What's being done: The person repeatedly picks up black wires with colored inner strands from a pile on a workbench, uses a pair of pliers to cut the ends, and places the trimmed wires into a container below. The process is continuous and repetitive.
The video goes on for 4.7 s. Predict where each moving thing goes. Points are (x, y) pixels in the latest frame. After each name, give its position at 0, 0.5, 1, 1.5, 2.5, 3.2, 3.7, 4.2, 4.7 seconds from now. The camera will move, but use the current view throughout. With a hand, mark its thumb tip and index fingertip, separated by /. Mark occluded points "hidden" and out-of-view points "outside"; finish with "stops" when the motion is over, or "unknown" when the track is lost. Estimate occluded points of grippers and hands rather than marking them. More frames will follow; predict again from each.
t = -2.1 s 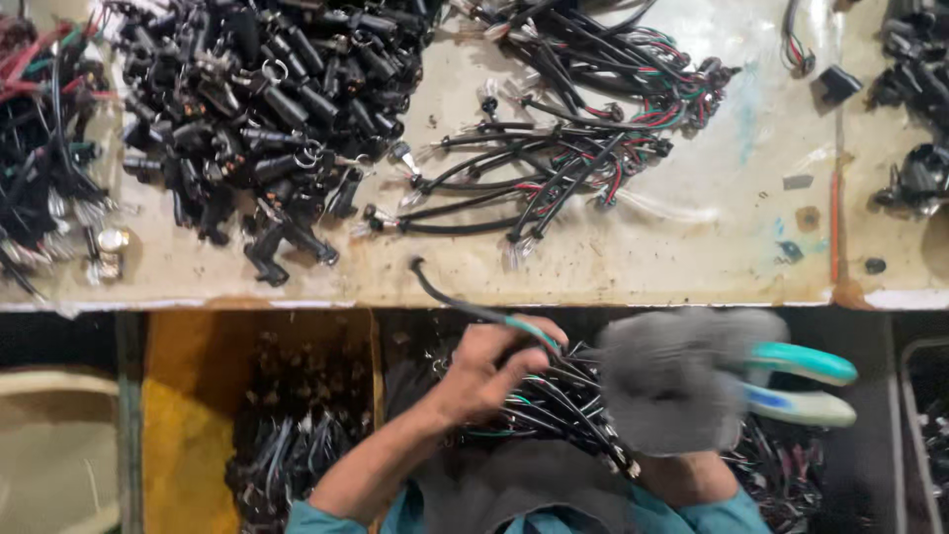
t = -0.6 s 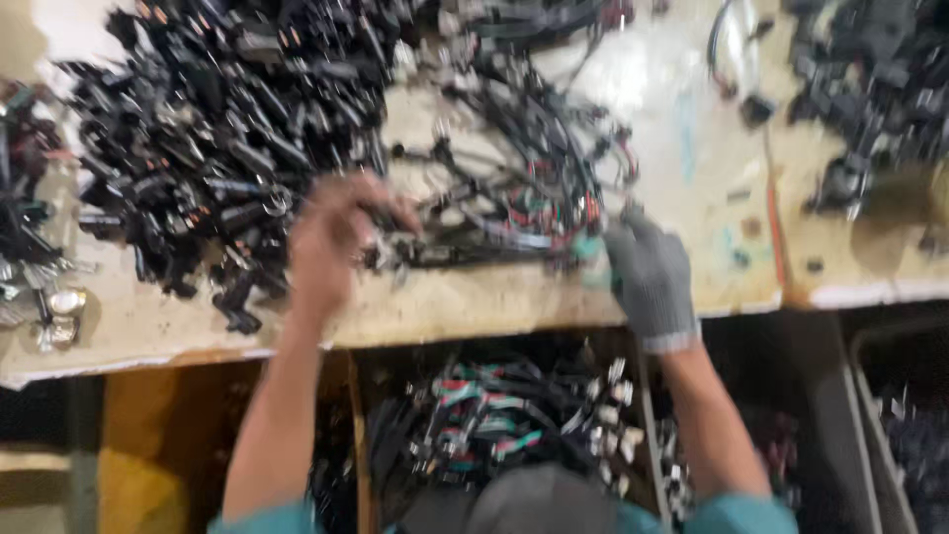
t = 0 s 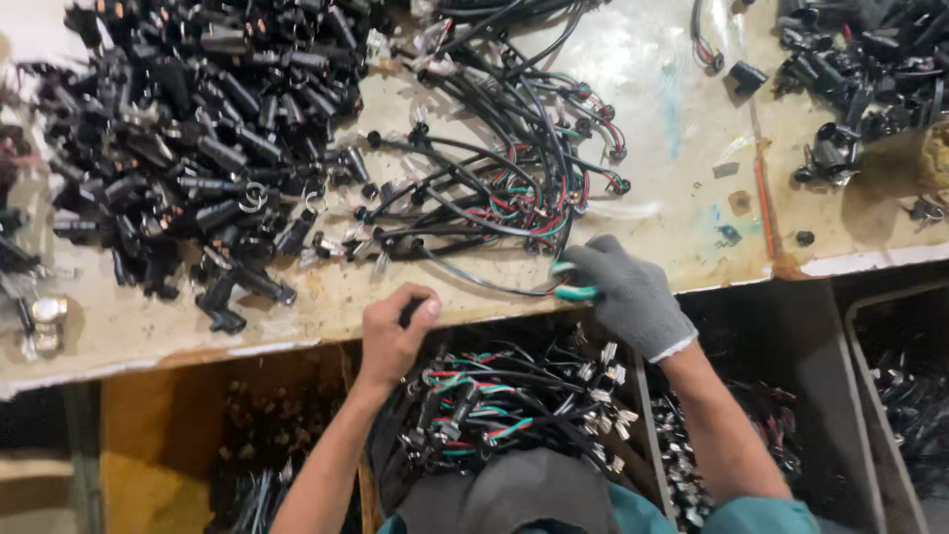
teal-handled pliers: (578, 282) (589, 293) (618, 254) (660, 365) (541, 302) (541, 342) (590, 273) (529, 323) (560, 327)
black lock barrel: (412, 310) (411, 300) (472, 341) (482, 374) hidden hidden hidden hidden hidden
black wire with colored strands: (489, 285) (507, 260) (506, 273) (443, 353) hidden hidden hidden hidden hidden
black lock barrel: hidden hidden hidden hidden (341, 175) (477, 356) (509, 366) hidden hidden
black wire with colored strands: hidden hidden hidden hidden (472, 251) (440, 290) (464, 310) hidden hidden
black wire with colored strands: hidden hidden hidden hidden hidden hidden hidden (554, 204) (575, 214)
left hand: (433, 308)/(431, 306) (429, 305)/(429, 285) (480, 346)/(494, 326) (499, 379)/(502, 354) (361, 191)/(358, 167) (494, 361)/(494, 328) (508, 399)/(521, 340) (346, 135)/(337, 114) (450, 318)/(435, 285)
right hand: (586, 289)/(576, 250) (607, 277)/(597, 262) (578, 263)/(591, 258) (543, 365)/(562, 366) (541, 299)/(547, 287) (512, 350)/(509, 342) (540, 271)/(553, 283) (539, 311)/(528, 285) (558, 317)/(560, 292)

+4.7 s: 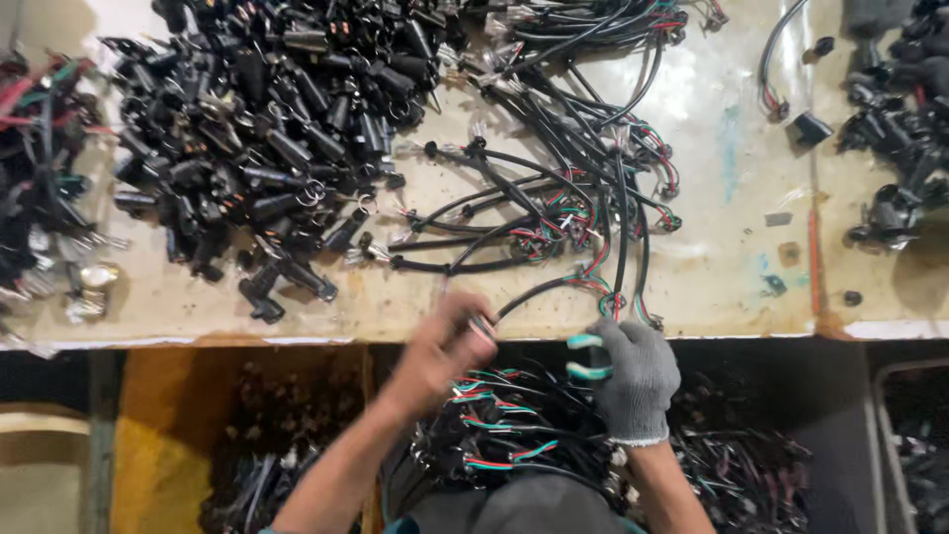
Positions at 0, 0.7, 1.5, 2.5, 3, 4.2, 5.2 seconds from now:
teal-handled pliers: (593, 356) (553, 445) (761, 333) (647, 370) (608, 379) (686, 377) (556, 338)
black lock barrel: (474, 329) (515, 372) hidden hidden hidden hidden hidden
black wire with colored strands: (621, 245) (579, 277) (564, 405) hidden hidden hidden hidden
black wire with colored strands: (541, 289) (541, 289) (541, 289) (507, 335) (484, 340) (512, 380) hidden
black lock barrel: hidden hidden hidden (502, 374) (501, 375) (514, 402) hidden
black lock barrel: hidden hidden hidden (344, 234) (344, 234) (344, 234) (327, 245)
left hand: (491, 335)/(478, 300) (534, 380)/(543, 358) (545, 443)/(576, 406) (518, 390)/(535, 359) (521, 389)/(521, 358) (544, 421)/(546, 369) (339, 253)/(318, 243)
right hand: (591, 345)/(597, 321) (546, 409)/(545, 392) (689, 305)/(704, 299) (579, 390)/(585, 363) (553, 366)/(554, 351) (616, 391)/(626, 388) (560, 325)/(552, 311)

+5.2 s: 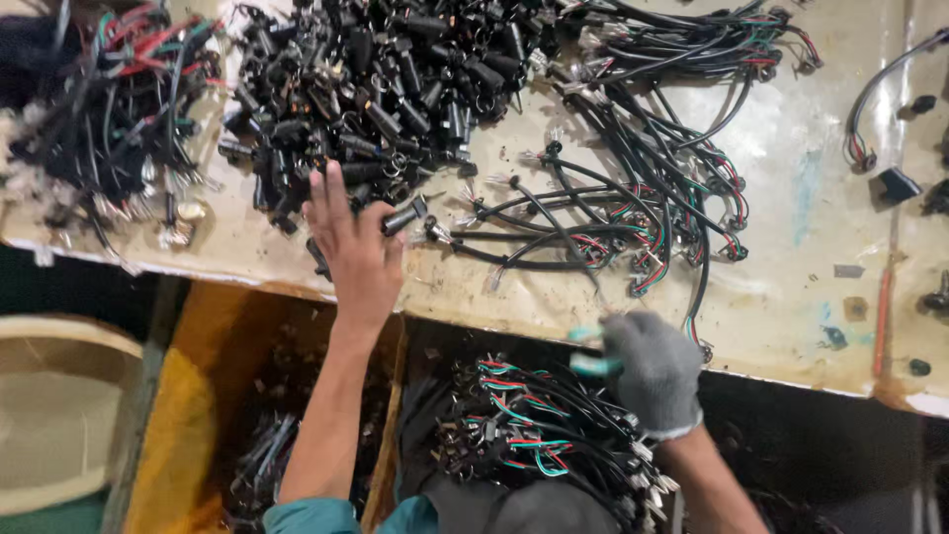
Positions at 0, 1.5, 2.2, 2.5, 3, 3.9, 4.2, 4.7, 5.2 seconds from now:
teal-handled pliers: (599, 350) (599, 262) (567, 321) (591, 441) (711, 416) (670, 290) (670, 270) (702, 274) (624, 330)
black lock barrel: (400, 218) (517, 401) hidden hidden hidden hidden hidden hidden hidden
black wire with colored strands: (541, 237) (544, 246) (541, 281) (558, 311) (540, 315) hidden hidden hidden hidden
black lock barrel: hidden hidden (397, 303) (528, 376) (532, 399) hidden hidden hidden hidden
black lock barrel: hidden (369, 251) (369, 251) (369, 251) (369, 251) (386, 254) (382, 247) (498, 332) (532, 326)
black wire with colored strands: hidden hidden hidden hidden hidden (563, 231) (563, 231) (563, 231) (565, 256)
left hand: (406, 230)/(388, 217) (535, 439)/(541, 406) (427, 317)/(401, 291) (537, 395)/(548, 361) (550, 416)/(560, 375) (392, 280)/(386, 243) (365, 272)/(358, 241) (515, 343)/(496, 310) (534, 341)/(537, 323)
right hand: (606, 338)/(601, 322) (609, 271)/(614, 251) (574, 321)/(584, 296) (564, 395)/(570, 382) (658, 396)/(659, 397) (648, 282)/(671, 263) (660, 268)/(673, 253) (671, 272)/(677, 259) (632, 346)/(639, 324)

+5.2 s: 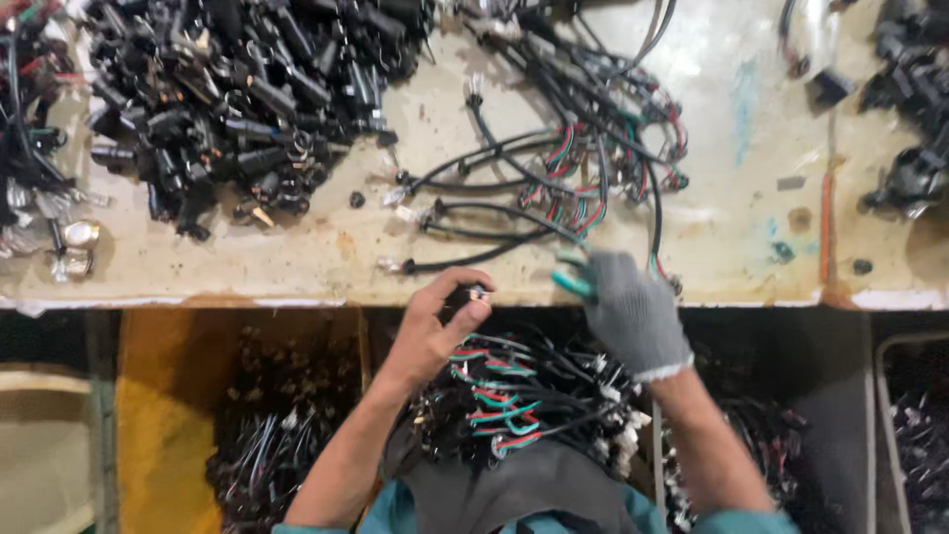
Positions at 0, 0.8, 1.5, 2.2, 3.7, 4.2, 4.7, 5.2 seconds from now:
teal-handled pliers: (578, 276) (554, 364) (631, 395) (672, 366) (555, 267) (585, 281) (625, 391) (706, 377)
black lock barrel: (464, 300) (490, 351) (481, 357) (485, 368) (459, 475) hidden hidden hidden
black wire with colored strands: (504, 211) (444, 273) (453, 282) (448, 299) (553, 467) hidden hidden hidden
black lock barrel: hidden hidden hidden hidden hidden (378, 105) (495, 355) (494, 360)
black wire with colored strands: hidden hidden hidden hidden (601, 194) (606, 192) (574, 281) (446, 307)
left hand: (484, 306)/(486, 286) (509, 358)/(518, 333) (508, 358)/(523, 343) (506, 381)/(519, 346) (471, 423)/(475, 406) (384, 126)/(367, 99) (519, 372)/(532, 330) (520, 378)/(520, 338)
right hand: (588, 290)/(592, 267) (526, 377)/(524, 348) (553, 374)/(560, 363) (634, 369)/(624, 370) (565, 265)/(575, 253) (587, 281)/(602, 265) (577, 335)/(580, 344) (572, 350)/(601, 351)

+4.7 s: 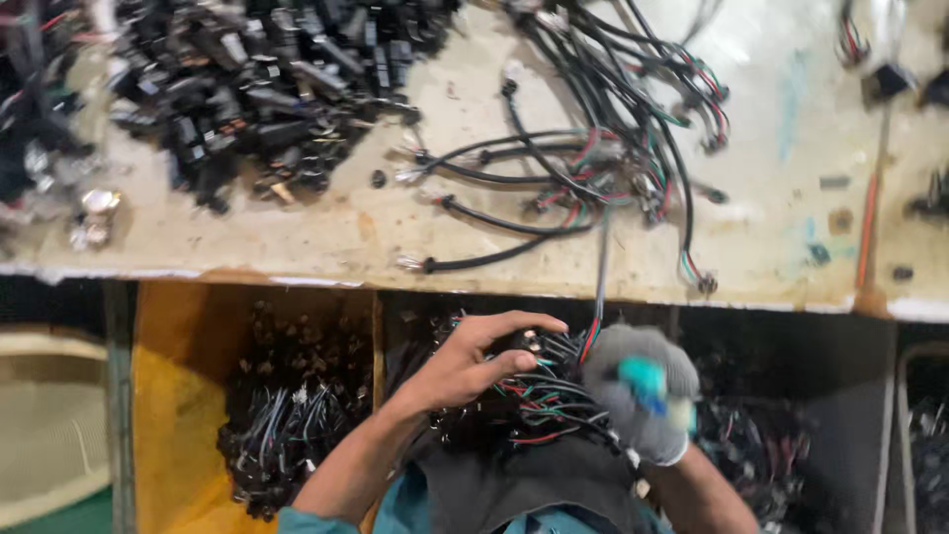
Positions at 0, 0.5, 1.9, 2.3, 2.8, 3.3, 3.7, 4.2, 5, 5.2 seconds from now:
teal-handled pliers: (649, 390) (747, 385) (550, 271) (568, 285) (580, 271) (579, 272) (575, 271) (579, 269) (562, 418) (590, 326)
black wire with colored strands: (602, 274) (469, 296) hidden hidden hidden hidden hidden hidden hidden hidden
black wire with colored strands: (531, 148) (531, 148) (523, 178) (518, 188) (516, 194) (517, 190) (515, 182) (514, 186) (532, 244) (502, 232)
black lock barrel: hidden hidden hidden hidden hidden hidden hidden (302, 229) (505, 348) (509, 348)
left hand: (538, 365)/(555, 323) (539, 371)/(542, 330) (518, 351)/(519, 345) (514, 349)/(516, 337) (254, 306)/(228, 306) (240, 176)/(176, 142) (352, 198)/(304, 184) (344, 241)/(325, 214) (509, 352)/(520, 329) (523, 354)/(529, 322)
right hand: (601, 331)/(605, 340) (603, 348)/(633, 351) (568, 272)/(572, 255) (584, 270)/(580, 250) (588, 262)/(587, 251) (590, 263)/(583, 243) (590, 263)/(586, 243) (590, 265)/(587, 241) (541, 381)/(538, 368) (539, 355)/(541, 340)

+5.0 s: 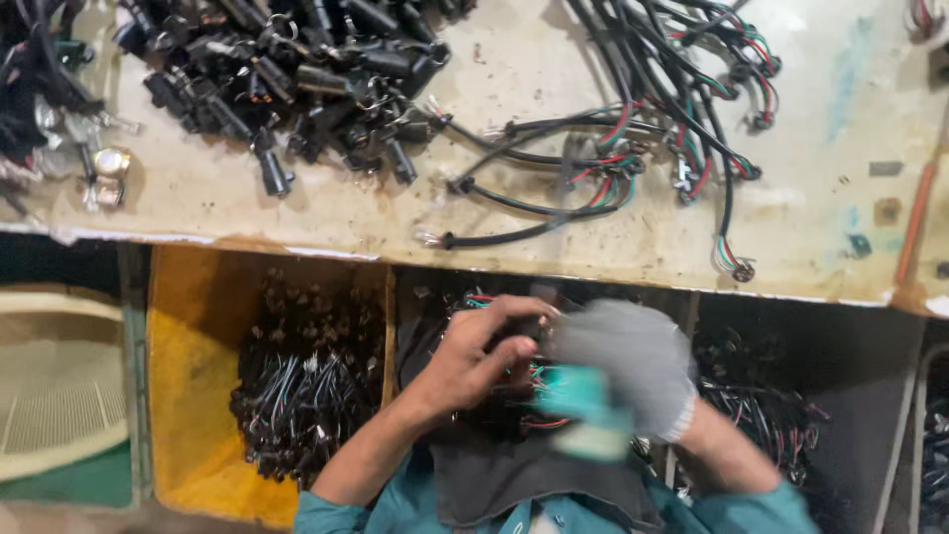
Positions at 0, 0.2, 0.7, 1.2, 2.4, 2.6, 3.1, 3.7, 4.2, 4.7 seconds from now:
teal-handled pliers: (578, 403) (614, 311) (617, 331) (781, 326) (598, 256) (642, 251) (678, 298) (706, 288) (634, 141) (578, 245)
black wire with colored strands: (560, 223) (526, 208) (518, 231) (531, 250) hidden hidden hidden hidden hidden hidden
black lock barrel: (522, 329) (526, 330) (524, 331) (543, 345) hidden hidden hidden hidden hidden hidden
black lock barrel: hidden hidden hidden hidden (385, 150) (465, 286) (523, 311) (513, 325) (501, 355) (496, 374)
black wire with colored strands: hidden hidden (523, 153) (523, 153) (523, 210) (558, 169) (542, 192) (506, 229) (533, 281) hidden
left hand: (527, 334)/(538, 310) (540, 336)/(549, 303) (544, 342)/(543, 308) (566, 358)/(573, 324) (370, 186)/(386, 139) (464, 276)/(482, 272) (542, 316)/(565, 286) (550, 335)/(551, 298) (506, 402)/(563, 354) (462, 292)/(450, 266)
right hand: (558, 365)/(556, 351) (557, 338)/(561, 323) (607, 317)/(615, 313) (682, 311)/(682, 324) (613, 257)/(609, 225) (647, 244)/(648, 221) (619, 287)/(619, 287) (640, 290)/(645, 302) (579, 157)/(582, 146) (560, 252)/(569, 231)

